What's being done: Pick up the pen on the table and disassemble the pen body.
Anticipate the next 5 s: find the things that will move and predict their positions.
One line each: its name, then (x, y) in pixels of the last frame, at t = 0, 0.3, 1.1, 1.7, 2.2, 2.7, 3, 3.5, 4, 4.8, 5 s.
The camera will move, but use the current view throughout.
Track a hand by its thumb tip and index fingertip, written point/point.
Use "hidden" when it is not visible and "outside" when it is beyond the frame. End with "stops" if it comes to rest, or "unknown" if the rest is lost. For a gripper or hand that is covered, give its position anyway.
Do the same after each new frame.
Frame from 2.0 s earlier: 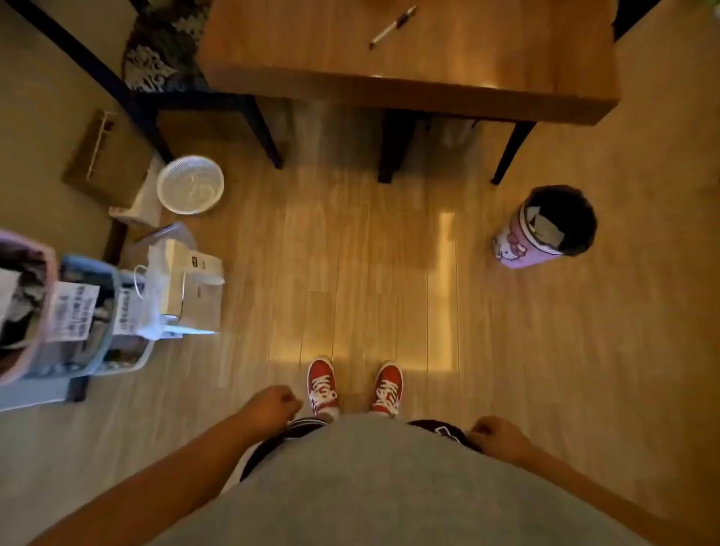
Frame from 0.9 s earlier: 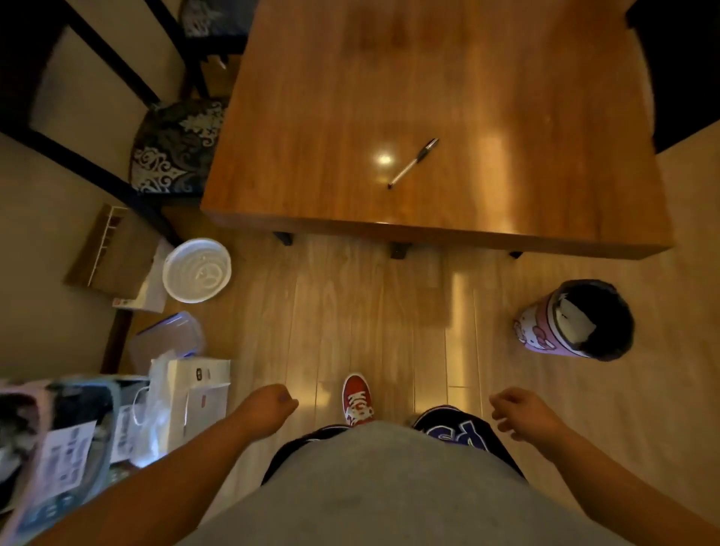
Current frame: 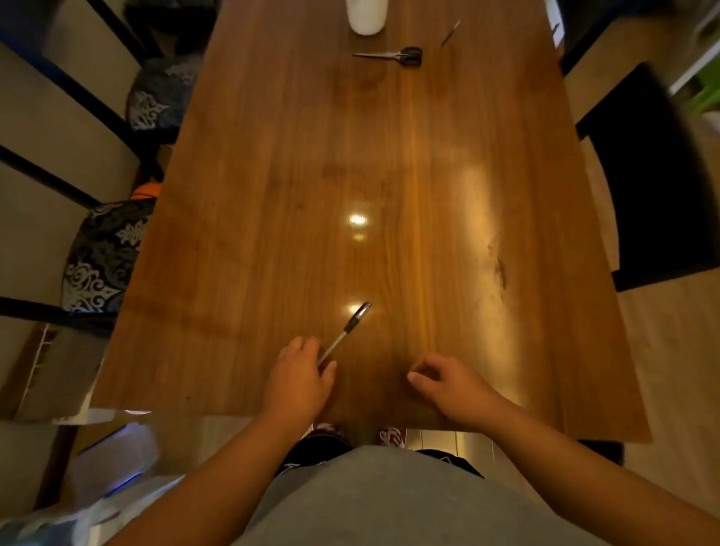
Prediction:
clear pen barrel with black grip: (341, 337) (343, 335) (354, 319) (381, 312) (403, 325) (411, 334) (371, 337) (322, 333) (324, 347) (388, 352) (396, 356)
pen cap with black clip: (363, 308) (362, 311) (386, 299) (417, 284) (440, 294) (450, 304) (512, 246) (442, 314) (427, 342) hidden hidden
small metal pen tip cone: hidden hidden hidden hidden hidden hidden (404, 321) (339, 308) (336, 323) (415, 330) (415, 332)
left hand: (334, 360)/(325, 356) (345, 337)/(333, 327) (353, 321)/(351, 319) (382, 319)/(379, 332) (400, 333)/(406, 365) (411, 339)/(422, 373) (384, 339)/(379, 358) (324, 337)/(336, 347) (327, 351)/(329, 353) (392, 362)/(391, 357) (404, 366)/(400, 359)
right hand: (408, 374)/(405, 378) (386, 333)/(383, 337) (373, 299)/(369, 310) (394, 291)/(389, 299) (418, 311)/(411, 316) (433, 317)/(426, 323) (498, 250)/(509, 262) (443, 321)/(444, 322) (424, 348)/(432, 346) (404, 334)/(402, 341) (415, 332)/(418, 346)

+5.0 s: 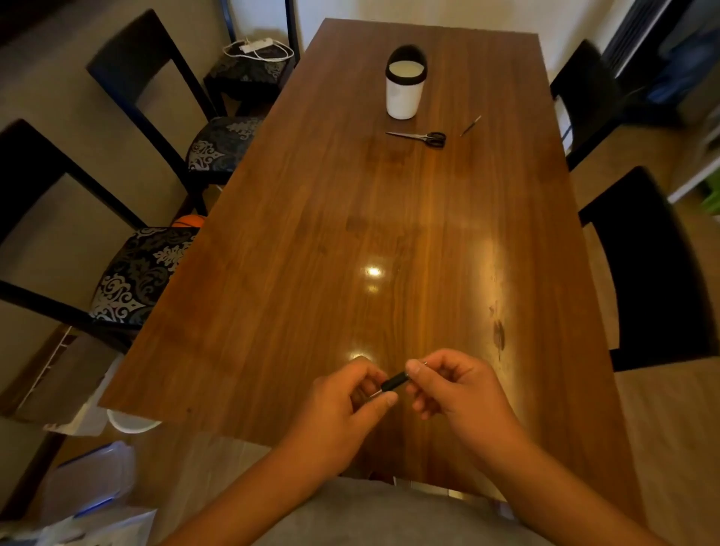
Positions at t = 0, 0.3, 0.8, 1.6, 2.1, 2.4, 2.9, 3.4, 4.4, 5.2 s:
clear pen barrel with black grip: (387, 386) (396, 388) (382, 381) (373, 399) (374, 400) (369, 389) (355, 358) (336, 351) (370, 388) (367, 403)
small metal pen tip cone: (407, 366) (408, 368) (409, 372) (401, 385) (398, 389) (401, 367) (421, 342) (420, 350) (419, 363) (419, 363)
pale empty pen refill: hidden hidden hidden hidden hidden (393, 373) (377, 342) (358, 338) (394, 376) (396, 381)
left hand: (393, 395)/(390, 388) (393, 391)/(397, 408) (391, 391)/(381, 390) (374, 402)/(375, 417) (374, 405)/(375, 415) (370, 393)/(372, 405) (353, 362)/(354, 372) (334, 355)/(335, 365) (367, 392)/(371, 401) (364, 408)/(367, 418)
right hand: (406, 365)/(408, 378) (411, 370)/(410, 380) (403, 361)/(408, 377) (394, 389)/(392, 391) (394, 386)/(395, 391) (406, 368)/(401, 368) (415, 344)/(414, 339) (415, 367)/(417, 361) (387, 393)/(378, 390) (408, 372)/(405, 369)

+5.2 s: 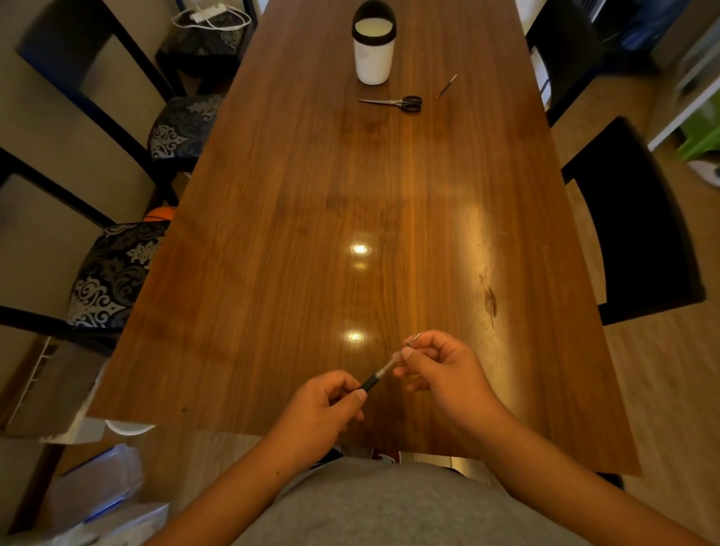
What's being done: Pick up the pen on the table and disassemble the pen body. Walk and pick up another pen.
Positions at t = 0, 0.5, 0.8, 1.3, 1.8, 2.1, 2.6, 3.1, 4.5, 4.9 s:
clear pen barrel with black grip: (366, 386) (337, 376) (321, 364) (302, 354) (302, 354) (307, 349) (343, 343) (350, 342) hidden hidden
pale empty pen refill: (393, 361) (394, 323) (385, 328) (380, 356) (380, 357) (380, 356) (380, 356) (380, 356) hidden hidden
left hand: (363, 391)/(367, 401) (334, 380)/(337, 392) (318, 369)/(321, 379) (299, 357)/(302, 363) (296, 361)/(301, 365) (302, 362)/(307, 358) (346, 347)/(336, 357) (356, 344)/(342, 350) outside outside
right hand: (404, 350)/(401, 348) (412, 303)/(410, 293) (388, 314)/(387, 310) (376, 336)/(376, 337) (374, 338)/(378, 336) (390, 344)/(399, 336) (428, 417)/(465, 361) (429, 416)/(466, 360) outside outside

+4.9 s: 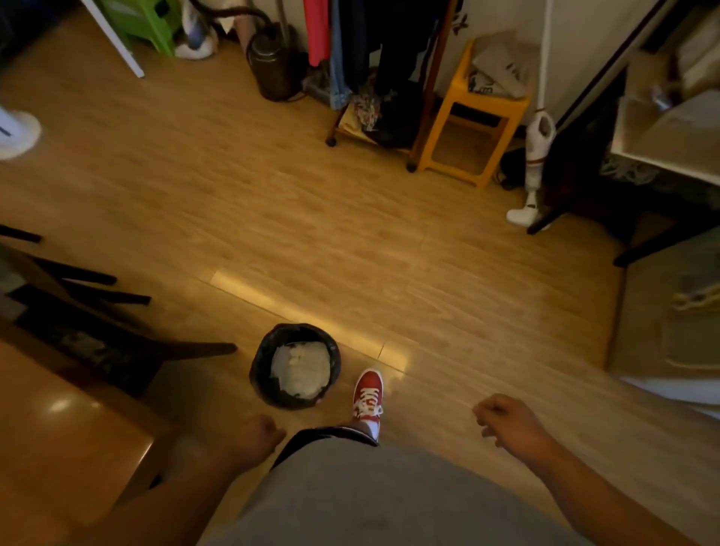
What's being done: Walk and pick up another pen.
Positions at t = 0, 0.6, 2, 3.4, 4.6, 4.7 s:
left hand: (284, 426)/(276, 436) (400, 231)/(389, 246) (152, 117)/(160, 127) outside outside outside
right hand: (478, 412)/(478, 421) (549, 284)/(560, 287) (270, 62)/(277, 61) outside outside outside

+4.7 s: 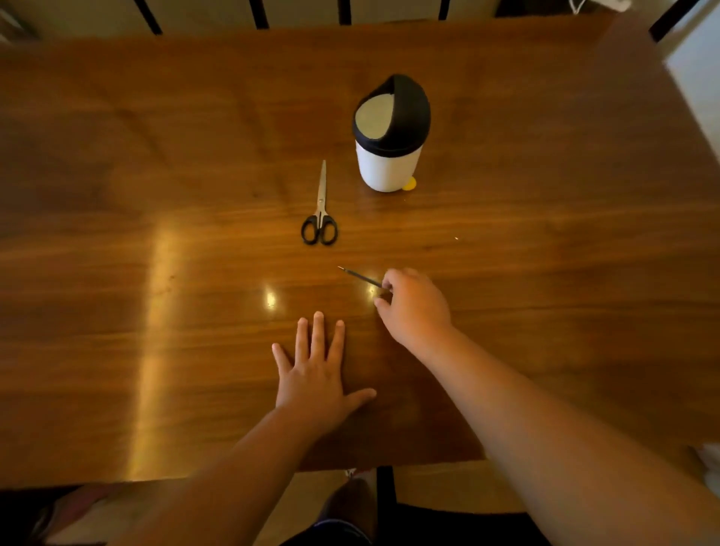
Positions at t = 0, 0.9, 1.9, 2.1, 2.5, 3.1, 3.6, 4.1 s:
black ink pen refill: (370, 280) (370, 294) outside outside outside outside outside outside
left hand: (376, 383)/(337, 317) (380, 379)/(338, 318) outside outside outside outside outside outside
right hand: (376, 295)/(382, 281) (376, 296)/(372, 284) outside outside outside outside outside outside

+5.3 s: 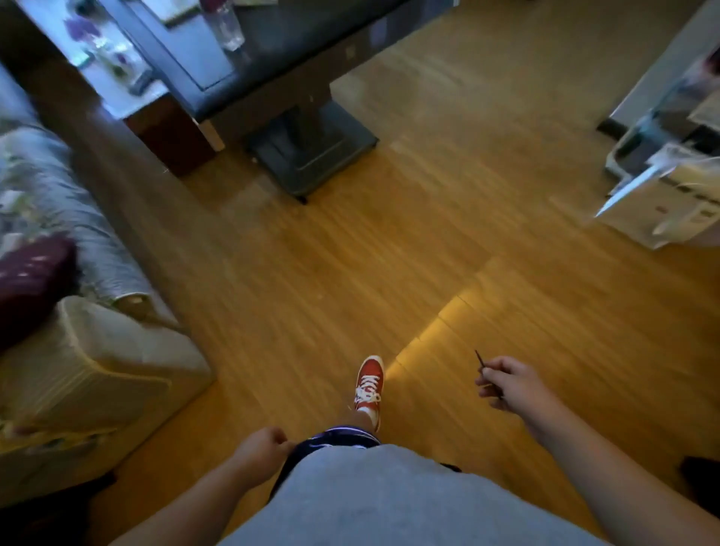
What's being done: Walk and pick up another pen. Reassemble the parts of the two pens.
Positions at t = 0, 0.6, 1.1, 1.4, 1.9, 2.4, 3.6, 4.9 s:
black ink pen refill: (489, 375) (609, 394) outside outside outside outside outside outside
left hand: (294, 442)/(288, 453) (467, 260)/(459, 263) (552, 214)/(541, 217) (614, 188)/(609, 185) outside outside outside outside
right hand: (485, 371)/(479, 374) (609, 396)/(597, 395) outside outside outside outside outside outside

